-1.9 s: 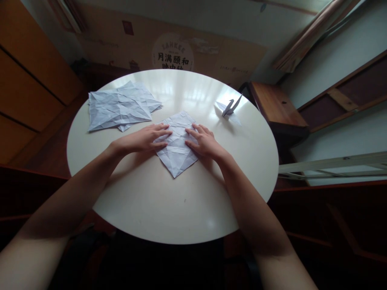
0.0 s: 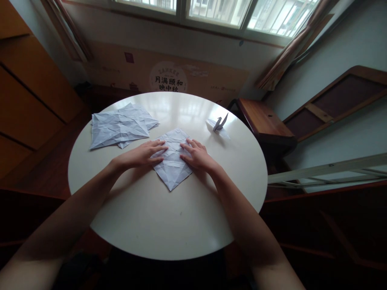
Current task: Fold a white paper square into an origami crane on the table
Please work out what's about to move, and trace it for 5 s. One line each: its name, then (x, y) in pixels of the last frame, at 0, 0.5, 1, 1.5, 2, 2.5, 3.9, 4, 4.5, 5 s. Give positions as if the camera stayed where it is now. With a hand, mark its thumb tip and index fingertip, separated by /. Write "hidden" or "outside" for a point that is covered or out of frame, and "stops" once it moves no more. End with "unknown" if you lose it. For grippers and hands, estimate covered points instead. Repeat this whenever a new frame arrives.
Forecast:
left hand: (165, 160)/(169, 149) (164, 160)/(169, 148) (164, 160)/(169, 149) (164, 160)/(168, 149) (164, 160)/(169, 149) (164, 160)/(169, 149) (165, 159)/(168, 148) (164, 158)/(167, 147) (162, 152)/(162, 142) (163, 154)/(165, 145)

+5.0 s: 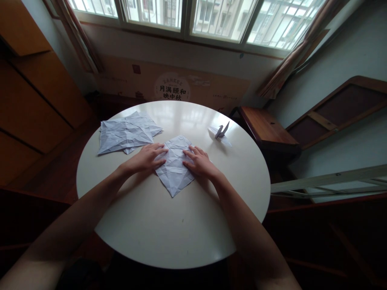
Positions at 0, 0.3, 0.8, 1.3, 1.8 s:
right hand: (183, 163)/(183, 152) (183, 162)/(183, 151) (186, 160)/(183, 151) (181, 163)/(179, 154) (190, 155)/(193, 147)

